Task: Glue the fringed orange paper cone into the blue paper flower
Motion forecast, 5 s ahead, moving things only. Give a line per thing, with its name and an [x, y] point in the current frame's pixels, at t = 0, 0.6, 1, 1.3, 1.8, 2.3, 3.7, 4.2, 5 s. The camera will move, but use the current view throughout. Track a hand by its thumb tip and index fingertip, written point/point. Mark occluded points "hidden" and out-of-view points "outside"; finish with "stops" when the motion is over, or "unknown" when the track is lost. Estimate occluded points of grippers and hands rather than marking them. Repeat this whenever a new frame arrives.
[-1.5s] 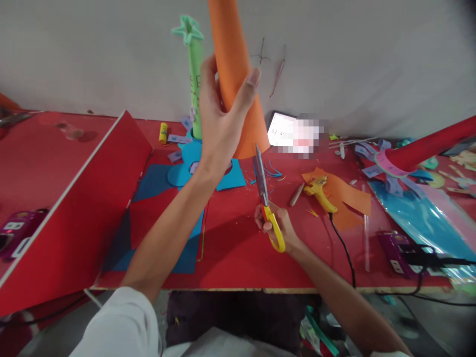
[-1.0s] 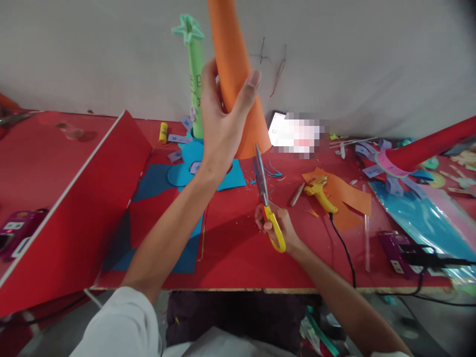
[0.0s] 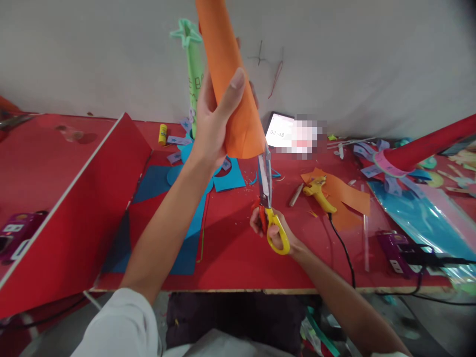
orange paper cone: [224, 60] [218, 59] [230, 62] [229, 61] [236, 60] [235, 60] [233, 62] [232, 63] [220, 56]
left hand: [250, 63]/[250, 31] [245, 59]/[237, 53] [255, 66]/[246, 67] [256, 69]/[245, 70] [255, 68]/[249, 68] [252, 73]/[246, 70] [251, 73]/[244, 64] [251, 74]/[243, 68] [234, 60]/[230, 29]
right hand: [273, 232]/[255, 224] [267, 228]/[256, 222] [267, 228]/[258, 222] [266, 226]/[259, 221] [272, 227]/[257, 222] stops

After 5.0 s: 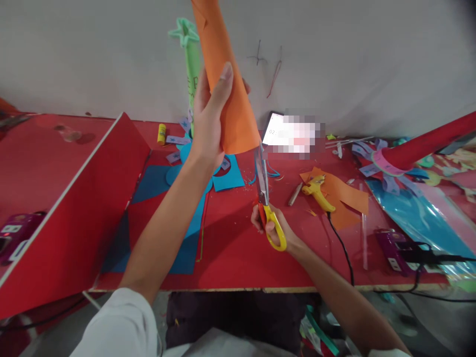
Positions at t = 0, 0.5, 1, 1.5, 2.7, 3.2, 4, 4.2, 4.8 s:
orange paper cone: [218, 56] [229, 61] [228, 60] [228, 60] [230, 59] [227, 56] [219, 59] [212, 64] [200, 67]
left hand: [232, 60]/[228, 28] [247, 68]/[243, 75] [243, 73]/[244, 75] [244, 74]/[245, 74] [244, 74]/[244, 72] [245, 71]/[247, 74] [236, 66]/[227, 46] [236, 53]/[231, 81] [222, 59]/[216, 77]
right hand: [269, 228]/[257, 221] [267, 226]/[258, 220] [267, 225]/[260, 221] [261, 223]/[261, 222] [265, 223]/[261, 221] [271, 227]/[259, 222] stops

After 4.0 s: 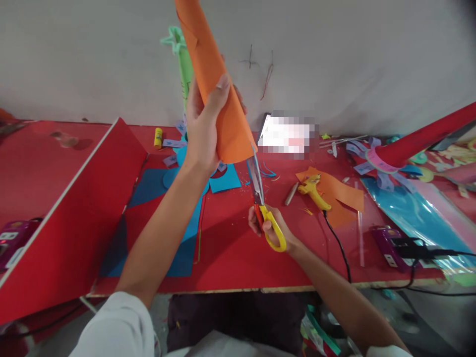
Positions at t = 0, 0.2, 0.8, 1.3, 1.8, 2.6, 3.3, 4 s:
orange paper cone: [208, 65] [201, 71] [190, 74] [199, 75] [197, 75] [197, 73] [199, 74] [196, 69]
left hand: [224, 72]/[215, 54] [223, 60]/[220, 86] [211, 66]/[206, 83] [225, 49]/[218, 81] [221, 40]/[217, 80] [215, 42]/[217, 81] [219, 47]/[216, 79] [224, 49]/[218, 62]
right hand: [265, 226]/[251, 221] [262, 225]/[251, 221] [262, 227]/[252, 224] [260, 226]/[250, 223] [260, 227]/[252, 224] [259, 228]/[250, 224] [258, 227]/[256, 224] [262, 235]/[248, 226]

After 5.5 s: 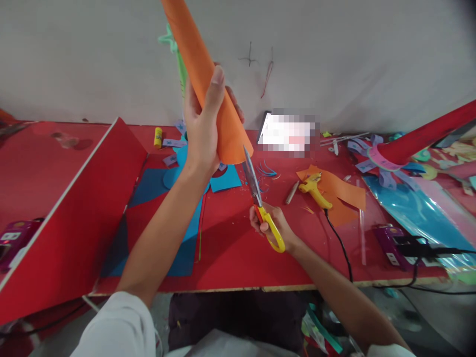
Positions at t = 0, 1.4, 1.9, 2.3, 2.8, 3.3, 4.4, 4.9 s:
orange paper cone: [202, 71] [194, 66] [184, 65] [198, 70] [196, 71] [180, 79] [225, 185] [240, 207]
yellow-handled scissors: [260, 203] [261, 204] [258, 204] [260, 204] [259, 204] [259, 201] [256, 183] [266, 202]
left hand: [227, 44]/[223, 76] [214, 53]/[200, 45] [201, 55]/[206, 64] [210, 52]/[216, 77] [207, 48]/[216, 79] [183, 66]/[195, 82] [226, 168]/[235, 177] [244, 187]/[246, 197]
right hand: [263, 228]/[252, 223] [262, 226]/[251, 221] [260, 226]/[250, 222] [262, 226]/[251, 222] [256, 225]/[254, 222] [258, 221]/[255, 223] [253, 192]/[253, 186] [258, 187]/[255, 182]

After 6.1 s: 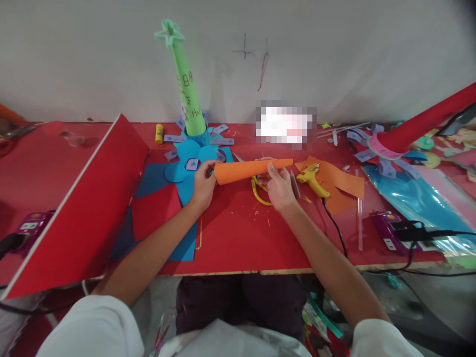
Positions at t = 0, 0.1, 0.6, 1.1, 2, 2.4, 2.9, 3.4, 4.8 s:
orange paper cone: [251, 170] [251, 169] [248, 173] [248, 174] [245, 173] [247, 173] [257, 174] [254, 185] [259, 182]
left hand: [225, 166]/[220, 166] [224, 165]/[219, 164] [216, 161]/[213, 166] [210, 157]/[210, 171] [217, 163]/[212, 166] [206, 156]/[220, 159] [222, 163]/[223, 167] [229, 167]/[230, 170] [232, 170]/[235, 169]
right hand: [268, 163]/[263, 161] [269, 163]/[264, 163] [268, 164]/[261, 163] [263, 167]/[258, 165] [256, 176]/[252, 168] [254, 180]/[250, 168] [262, 175]/[259, 163] [241, 191]/[243, 174] [247, 186]/[249, 173]

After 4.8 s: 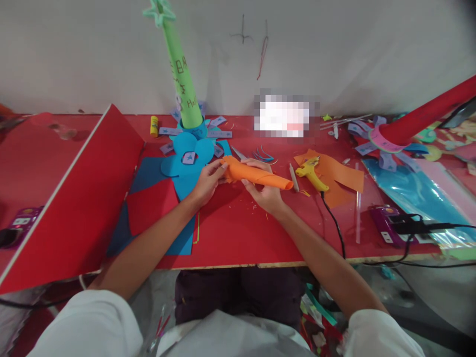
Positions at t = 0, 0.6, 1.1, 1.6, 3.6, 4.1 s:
orange paper cone: [257, 176] [254, 180] [252, 186] [252, 172] [245, 167] [253, 163]
left hand: [228, 163]/[231, 163] [231, 166]/[235, 159] [229, 164]/[230, 164] [217, 156]/[217, 163] [204, 153]/[212, 156] [218, 156]/[217, 163]
right hand: [243, 179]/[245, 166] [240, 184]/[242, 169] [234, 193]/[240, 168] [252, 177]/[252, 163] [251, 171]/[250, 158] [266, 159]/[261, 153]

